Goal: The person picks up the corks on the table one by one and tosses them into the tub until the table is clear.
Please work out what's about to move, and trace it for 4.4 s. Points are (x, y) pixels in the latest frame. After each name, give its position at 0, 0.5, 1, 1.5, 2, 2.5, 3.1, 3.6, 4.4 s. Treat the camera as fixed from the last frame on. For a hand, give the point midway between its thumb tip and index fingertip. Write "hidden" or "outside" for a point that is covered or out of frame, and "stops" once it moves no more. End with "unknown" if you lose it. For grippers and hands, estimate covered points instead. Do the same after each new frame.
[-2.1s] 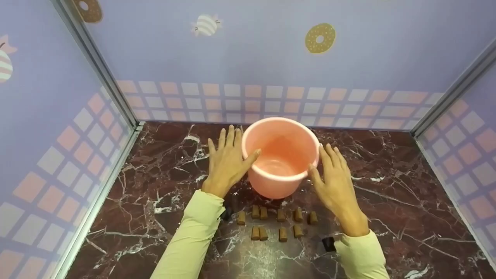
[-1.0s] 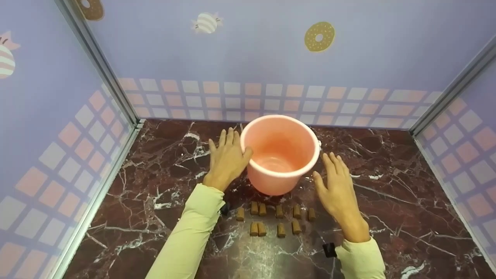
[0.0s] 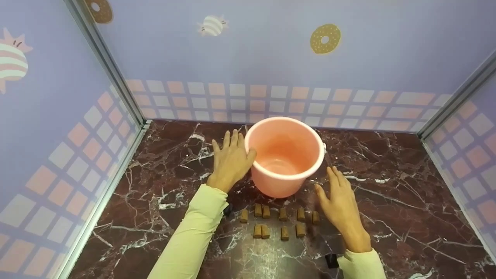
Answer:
right hand: (320, 173) (319, 172) (319, 177) (315, 179) (318, 183) (320, 193) (324, 205) (313, 208) (314, 212)

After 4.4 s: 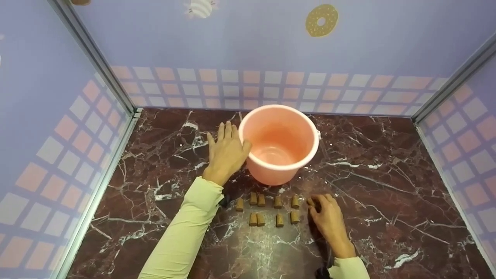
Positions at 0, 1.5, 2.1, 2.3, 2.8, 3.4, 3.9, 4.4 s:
small brown cork: (310, 201) (321, 191) (325, 176) (325, 173) (327, 163) (326, 150) (323, 144) (317, 140)
right hand: (308, 199) (320, 188) (324, 174) (325, 169) (327, 161) (327, 148) (323, 142) (317, 138)

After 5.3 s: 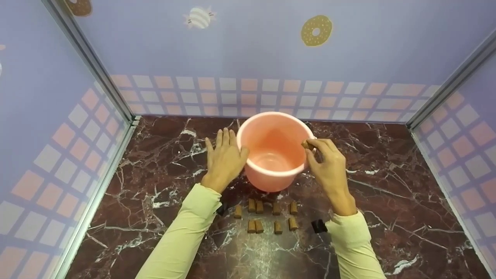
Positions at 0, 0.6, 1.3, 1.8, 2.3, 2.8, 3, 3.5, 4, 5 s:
small brown cork: (305, 145) (302, 145) (275, 167) stops
right hand: (305, 143) (302, 142) (303, 142) (307, 143) (312, 147) (318, 153) (318, 157) (316, 165) (312, 173) (304, 185)

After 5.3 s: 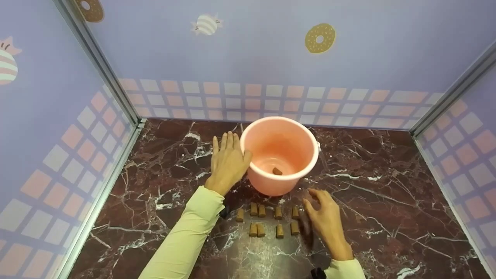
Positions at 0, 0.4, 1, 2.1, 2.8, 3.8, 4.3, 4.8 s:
small brown cork: (295, 212) (295, 212) (295, 212) (296, 211) (297, 210) (298, 209) (300, 203) (304, 197)
right hand: (304, 192) (301, 198) (296, 203) (292, 208) (294, 207) (296, 206) (300, 199) (303, 194)

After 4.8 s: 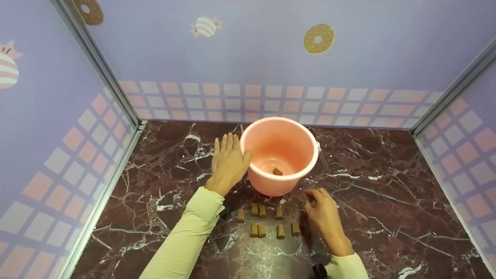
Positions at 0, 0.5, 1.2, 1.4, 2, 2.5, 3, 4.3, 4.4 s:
small brown cork: (305, 197) (309, 188) (314, 178) (314, 175) (317, 167) (316, 160) (309, 157) (293, 164) hidden
right hand: (304, 194) (308, 185) (314, 175) (315, 171) (318, 164) (314, 157) (306, 153) (295, 152) (295, 153)

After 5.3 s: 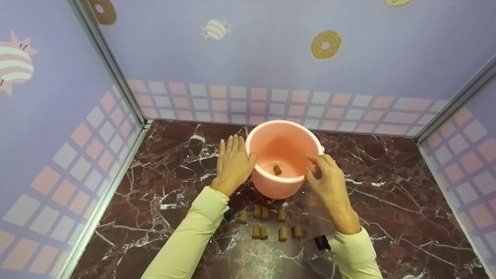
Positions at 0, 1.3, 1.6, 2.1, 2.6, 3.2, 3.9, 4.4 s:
right hand: (306, 160) (314, 171) (315, 175) (314, 181) (311, 187) (308, 197) (303, 207) (300, 212)

